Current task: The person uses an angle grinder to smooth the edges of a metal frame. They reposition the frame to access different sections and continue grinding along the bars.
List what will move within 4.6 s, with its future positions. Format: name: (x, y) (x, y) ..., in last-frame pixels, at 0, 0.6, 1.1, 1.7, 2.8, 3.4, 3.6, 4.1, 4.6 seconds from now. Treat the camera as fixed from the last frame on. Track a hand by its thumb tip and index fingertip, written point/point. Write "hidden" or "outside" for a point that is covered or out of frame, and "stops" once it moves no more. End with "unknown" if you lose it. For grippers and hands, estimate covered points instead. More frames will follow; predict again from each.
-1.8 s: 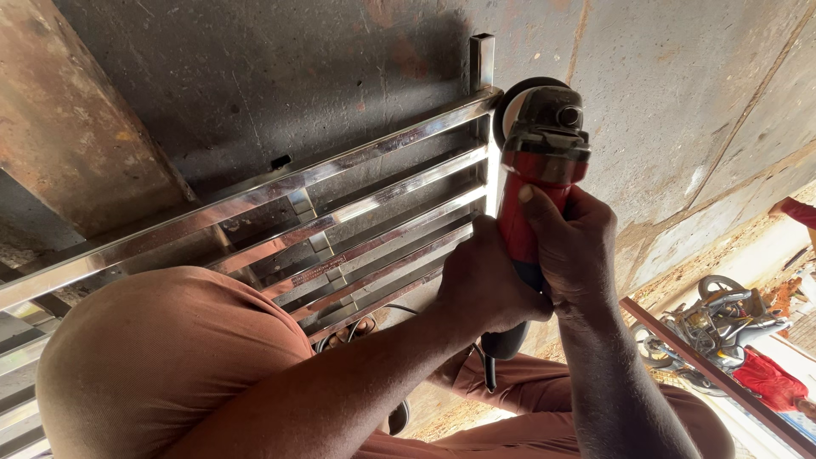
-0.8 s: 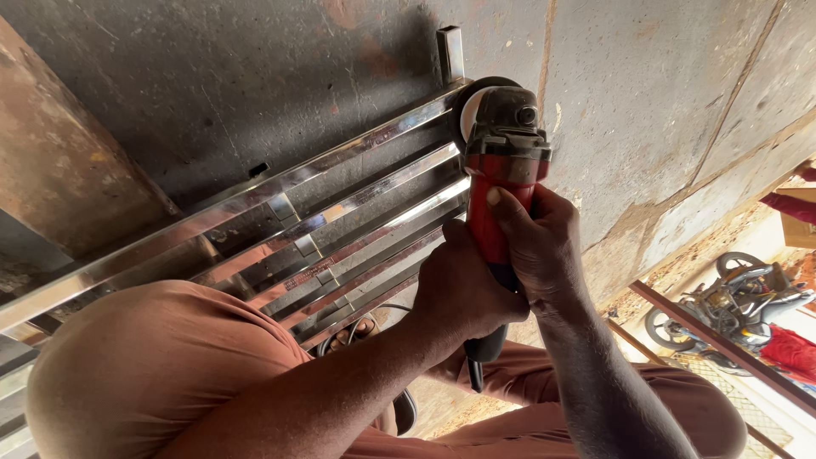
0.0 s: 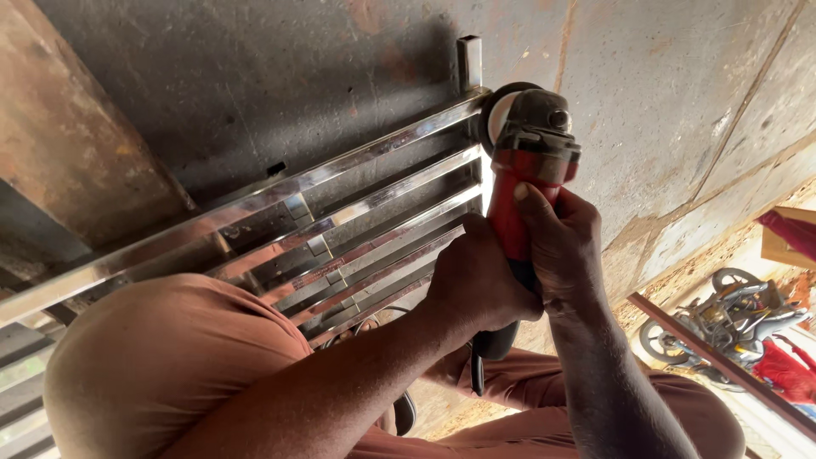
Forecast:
red and black angle grinder: (520, 198) (520, 195) (541, 196) (545, 227) (522, 209) (539, 245) (582, 273) (764, 336) (760, 356)
left hand: (539, 312)/(482, 237) (543, 307)/(482, 227) (570, 307)/(511, 227) (573, 337)/(507, 255) (538, 318)/(497, 243) (525, 351)/(499, 258) (518, 351)/(516, 276) (645, 416)/(642, 365) (649, 442)/(604, 439)
right hand: (525, 185)/(511, 191) (536, 178)/(515, 183) (571, 170)/(538, 172) (576, 203)/(531, 192) (515, 199)/(514, 194) (561, 251)/(540, 226) (602, 287)/(591, 244) (790, 397)/(770, 286) (812, 357)/(730, 305)

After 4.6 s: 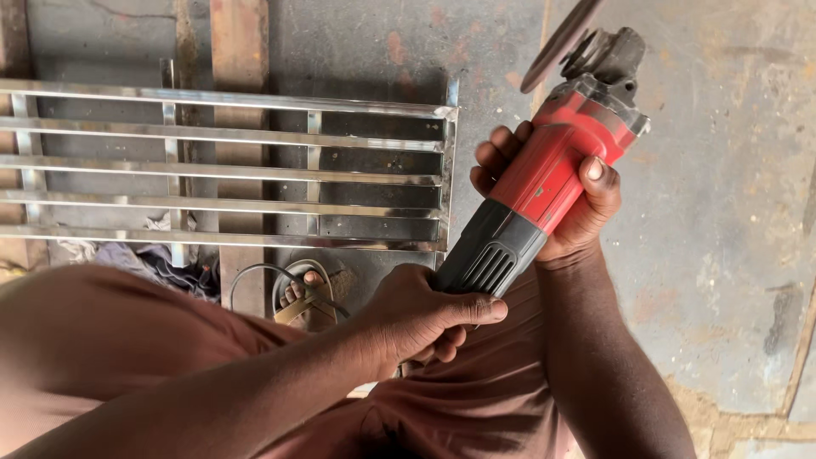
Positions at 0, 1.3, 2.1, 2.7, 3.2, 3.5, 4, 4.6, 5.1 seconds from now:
red and black angle grinder: (551, 172) (465, 101) (582, 159) (629, 206) (706, 305) (733, 328) (710, 322) (490, 214) (402, 215)
shiny steel bar frame: (217, 168) (228, 143) (308, 75) (313, 27) (243, 14) (268, 51) (277, 58) (251, 133) (251, 133)
left hand: (502, 315)/(471, 325) (207, 205)/(215, 190) (178, 91)/(138, 78) (151, 31)/(117, 6) outside outside outside (281, 131)/(267, 100) (396, 289)/(394, 243)
right hand: (590, 170)/(522, 132) (468, 91)/(447, 79) (593, 97)/(567, 100) (669, 145)/(633, 147) (714, 294)/(682, 278) (717, 339)/(705, 331) (699, 314)/(661, 313) (476, 225)/(492, 175) (382, 223)/(398, 213)

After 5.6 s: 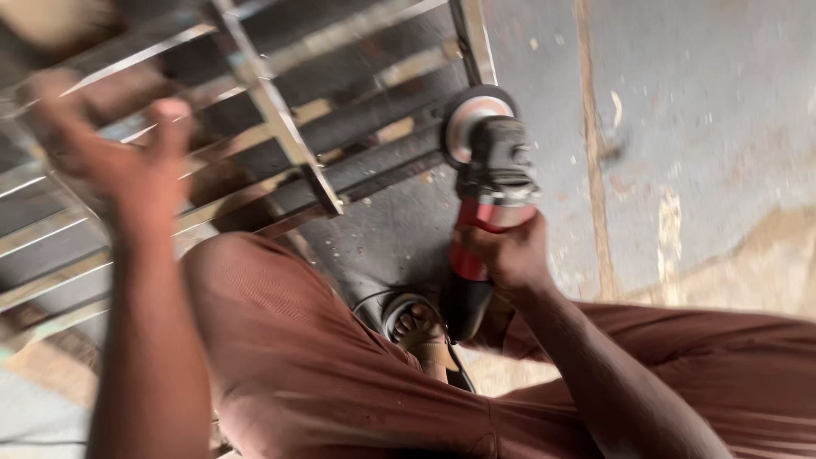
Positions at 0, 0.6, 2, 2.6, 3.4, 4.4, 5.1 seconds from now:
red and black angle grinder: (488, 217) (529, 214) (515, 195) (496, 210) (506, 201) (511, 198) (516, 204)
shiny steel bar frame: (204, 153) (142, 162) (196, 182) (314, 150) stops
left hand: (177, 131)/(105, 104) (155, 178)/(103, 164) (148, 201)/(76, 190) (506, 283)/(471, 236) (524, 273)/(486, 206) (527, 279)/(493, 208) (521, 283)/(494, 213)
right hand: (464, 231)/(469, 203) (514, 220)/(522, 182) (499, 211)/(502, 160) (485, 220)/(486, 206) (490, 201)/(495, 200) (495, 194)/(507, 196) (501, 198)/(507, 201)

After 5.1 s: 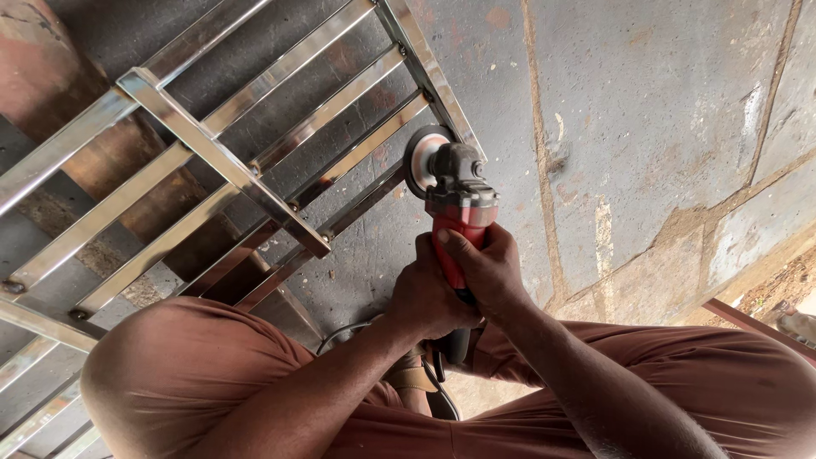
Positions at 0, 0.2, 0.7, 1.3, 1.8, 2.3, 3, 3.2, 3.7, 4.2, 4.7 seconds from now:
red and black angle grinder: (459, 233) (470, 263) (467, 238) (463, 236) (482, 258) (476, 240) (458, 186) (458, 183) (463, 195) (455, 176) (478, 231)
left hand: (478, 315)/(437, 241) (500, 333)/(455, 264) (490, 311)/(449, 246) (483, 313)/(440, 246) (501, 334)/(461, 265) (504, 310)/(458, 247) (479, 270)/(434, 206) (477, 271)/(436, 209) (482, 280)/(443, 221) (472, 264)/(432, 201) (508, 303)/(457, 249)
right hand: (446, 236)/(449, 228) (463, 257)/(462, 256) (455, 240)/(457, 233) (453, 236)/(455, 229) (473, 256)/(469, 251) (466, 239)/(464, 232) (448, 188)/(450, 182) (452, 188)/(453, 185) (458, 196)/(459, 191) (450, 176)/(450, 171) (472, 231)/(471, 219)

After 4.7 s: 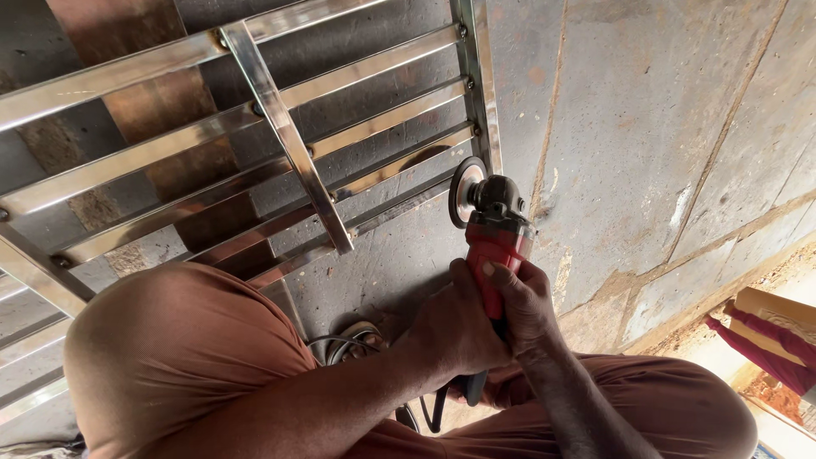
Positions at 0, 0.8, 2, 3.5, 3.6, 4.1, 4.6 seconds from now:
red and black angle grinder: (492, 265) (483, 199) (500, 183) (504, 149) (505, 141) (501, 130) (502, 105)
left hand: (518, 336)/(471, 279) (499, 276)/(455, 220) (506, 278)/(464, 209) (514, 244)/(451, 130) (515, 239)/(450, 122) (511, 233)/(449, 121) (502, 221)/(449, 102)
right hand: (491, 264)/(479, 253) (482, 198)/(474, 194) (502, 187)/(488, 181) (512, 139)/(487, 137) (513, 137)/(488, 135) (511, 126)/(483, 124) (512, 104)/(483, 105)

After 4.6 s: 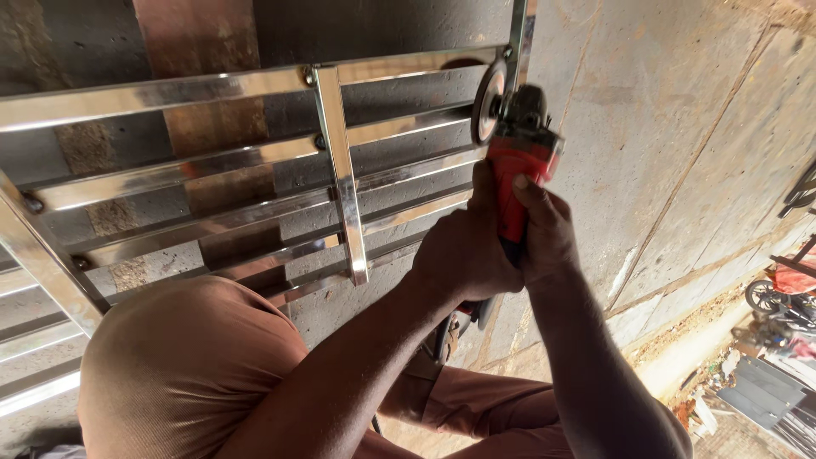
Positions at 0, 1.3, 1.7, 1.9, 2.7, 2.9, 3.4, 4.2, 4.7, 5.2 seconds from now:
red and black angle grinder: (518, 179) (550, 160) (567, 167) (564, 152) (552, 169) (546, 147) (543, 242) (504, 230) (499, 280) (448, 333)
left hand: (510, 276)/(472, 169) (573, 305)/(536, 173) (598, 310)/(571, 170) (583, 300)/(562, 163) (594, 312)/(545, 162) (572, 295)/(539, 151) (552, 365)/(509, 231) (537, 352)/(488, 245) (533, 390)/(495, 294) (488, 383)/(456, 344)
right hand: (527, 179)/(497, 176) (549, 141)/(521, 139) (564, 142)/(534, 143) (562, 134)/(532, 136) (547, 143)/(523, 141) (542, 130)/(519, 131) (552, 236)/(519, 214) (491, 250)/(502, 218) (482, 312)/(493, 275) (452, 368)/(452, 326)

